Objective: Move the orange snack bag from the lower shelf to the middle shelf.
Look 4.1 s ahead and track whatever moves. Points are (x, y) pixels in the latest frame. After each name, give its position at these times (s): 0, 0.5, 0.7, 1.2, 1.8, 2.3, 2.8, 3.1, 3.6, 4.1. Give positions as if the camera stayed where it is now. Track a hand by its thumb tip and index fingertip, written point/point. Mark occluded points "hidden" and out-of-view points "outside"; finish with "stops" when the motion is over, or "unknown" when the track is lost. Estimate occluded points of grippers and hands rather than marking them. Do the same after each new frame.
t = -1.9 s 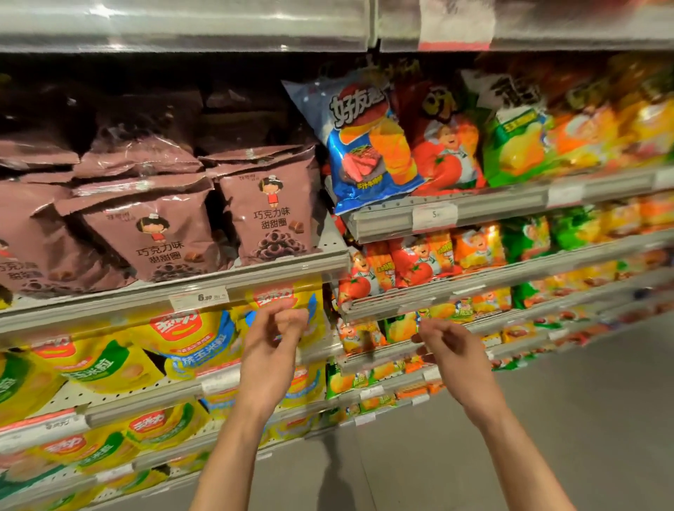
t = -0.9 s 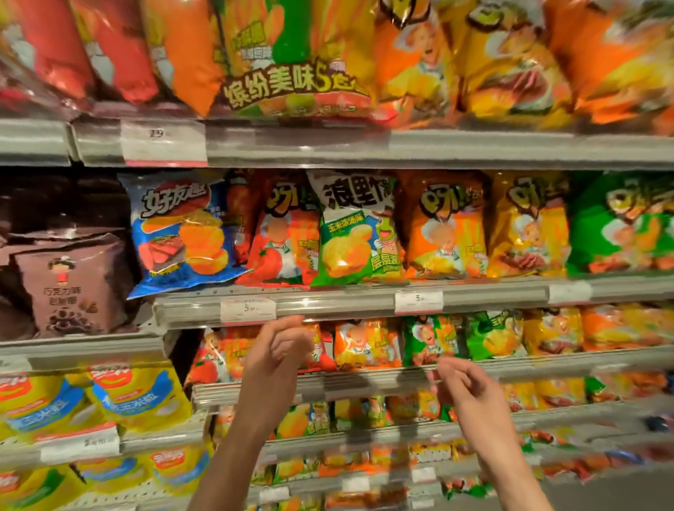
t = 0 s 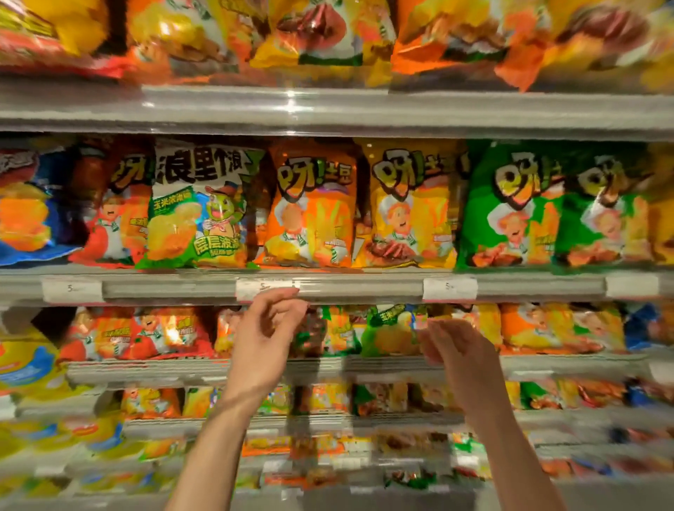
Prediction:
orange snack bag: (469, 29) (469, 29) (469, 29) (469, 29) (453, 5) outside outside outside outside outside
yellow snack bag: (324, 34) (324, 34) (324, 34) (324, 34) (324, 34) (324, 34) (324, 34) outside outside outside
left hand: (300, 309)/(299, 297) (359, 274)/(354, 262) (346, 204)/(341, 190) outside outside outside outside outside outside outside
right hand: (431, 324)/(423, 331) (487, 293)/(479, 291) (502, 227)/(494, 221) outside outside outside outside outside/(365, 28) outside outside

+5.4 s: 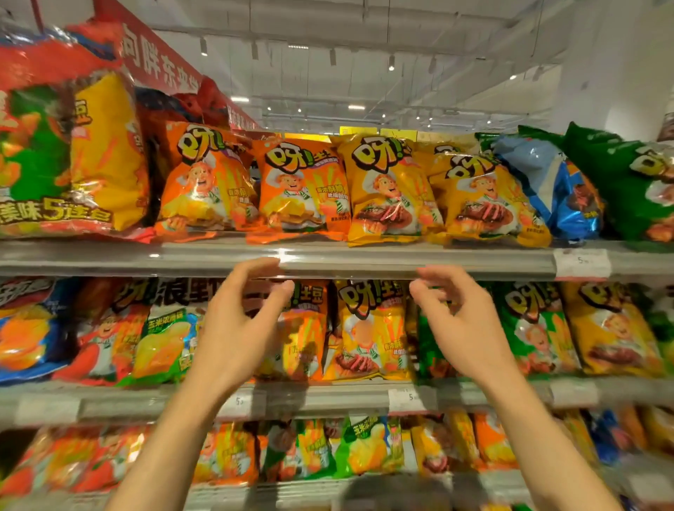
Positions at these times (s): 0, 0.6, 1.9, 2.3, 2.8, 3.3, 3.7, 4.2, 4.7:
blue chip bag: (553, 190) (553, 190) (553, 190) (553, 190) (558, 190) (601, 169) outside outside outside
left hand: (287, 281)/(283, 261) (387, 346)/(384, 334) (620, 266)/(609, 255) (622, 198)/(578, 188) (596, 192)/(570, 200) (648, 173)/(617, 165) outside outside outside
right hand: (415, 284)/(415, 271) (542, 366)/(536, 356) outside outside outside outside outside outside outside

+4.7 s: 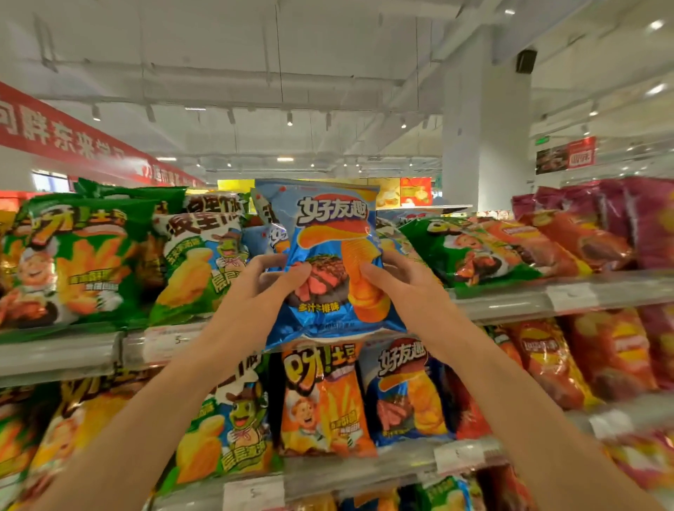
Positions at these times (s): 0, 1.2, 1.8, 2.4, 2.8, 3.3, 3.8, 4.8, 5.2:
blue chip bag: (330, 263) (431, 236) (416, 235) (459, 224) (463, 248) (441, 243) stops
green snack bag with chef: (463, 252) (463, 252) (462, 251) (554, 226) (556, 238) (537, 239) (385, 375) outside outside
left hand: (307, 267)/(297, 257) (433, 231)/(410, 230) (417, 227)/(396, 228) (467, 212)/(438, 209) (477, 244)/(439, 227) (473, 260)/(464, 249) outside/(182, 501) outside outside
right hand: (356, 258)/(357, 250) (501, 213)/(486, 214) (482, 232)/(492, 242) (583, 209)/(569, 220) (602, 220)/(576, 226) (598, 234)/(576, 222) (445, 402)/(438, 347) outside outside

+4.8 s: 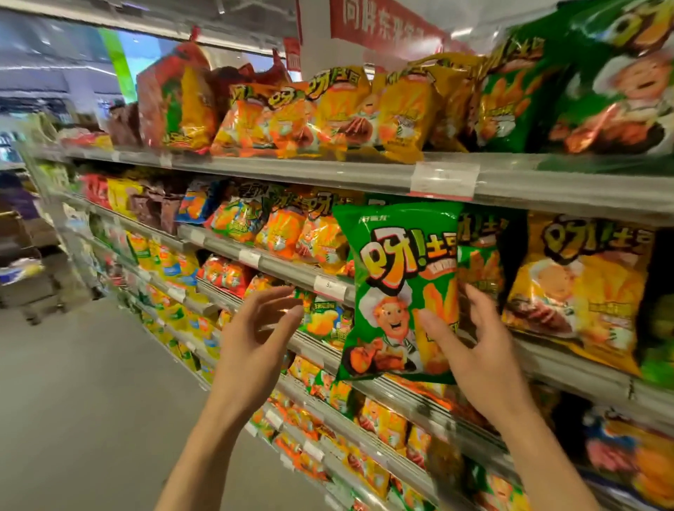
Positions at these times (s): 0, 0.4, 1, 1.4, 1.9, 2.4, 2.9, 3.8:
green snack bag with chef: (400, 293) (407, 289) (482, 270) (495, 86) (492, 101) stops
left hand: (299, 311)/(295, 293) (313, 278)/(314, 264) (359, 176)/(360, 158) (388, 105)/(377, 79) (393, 118)/(385, 91) (375, 118)/(375, 97) (465, 113)/(463, 97) outside
right hand: (427, 318)/(456, 282) (404, 299)/(452, 272) (456, 284)/(541, 249) (492, 54)/(577, 20) (500, 74)/(553, 50) (496, 86)/(537, 70) outside outside

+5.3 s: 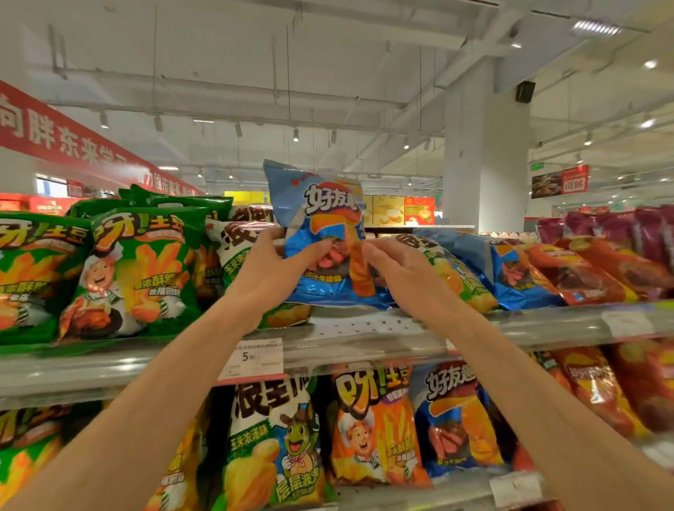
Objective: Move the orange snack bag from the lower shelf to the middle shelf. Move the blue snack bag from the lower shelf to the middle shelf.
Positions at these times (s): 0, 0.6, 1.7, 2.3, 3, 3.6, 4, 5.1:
blue chip bag: (329, 238) (297, 230) (325, 222) (435, 266) (433, 273) (429, 269) stops
green and white corn snack bag: (450, 272) (429, 278) (351, 276) stops
left hand: (324, 236)/(296, 229) (275, 226)/(265, 220) (300, 222)/(296, 216) (377, 282)/(358, 247) (369, 281)/(357, 253) (369, 316)/(363, 300) (397, 456)/(394, 443) (536, 409)/(502, 390)
right hand: (365, 243)/(353, 245) (424, 259)/(449, 254) (397, 214)/(390, 231) (443, 253)/(449, 259) (421, 272)/(432, 250) (510, 304)/(505, 303) (553, 454)/(546, 455) (575, 411)/(562, 394)

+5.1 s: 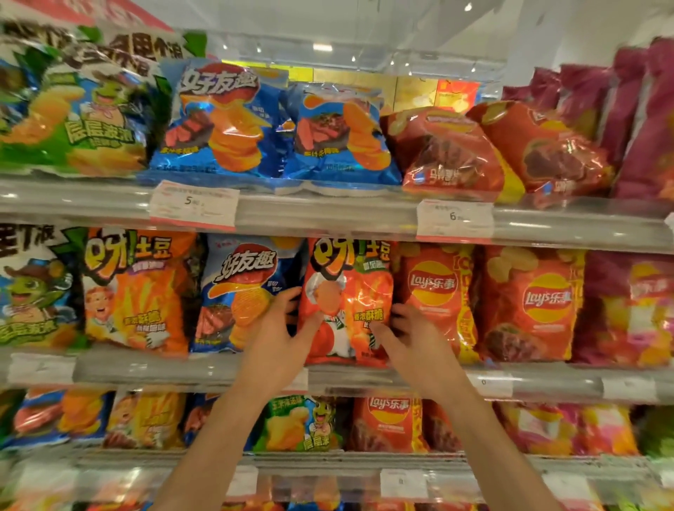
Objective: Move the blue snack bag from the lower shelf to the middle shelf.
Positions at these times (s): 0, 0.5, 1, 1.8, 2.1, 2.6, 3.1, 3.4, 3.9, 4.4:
red tomato snack bag: (347, 301) (343, 312) (317, 351) outside outside outside outside outside outside outside
left hand: (319, 309)/(302, 285) (308, 317)/(296, 294) (234, 359)/(236, 353) outside outside outside outside outside outside outside
right hand: (370, 319)/(386, 302) (367, 300)/(368, 311) (334, 364)/(334, 343) outside outside outside outside outside outside outside

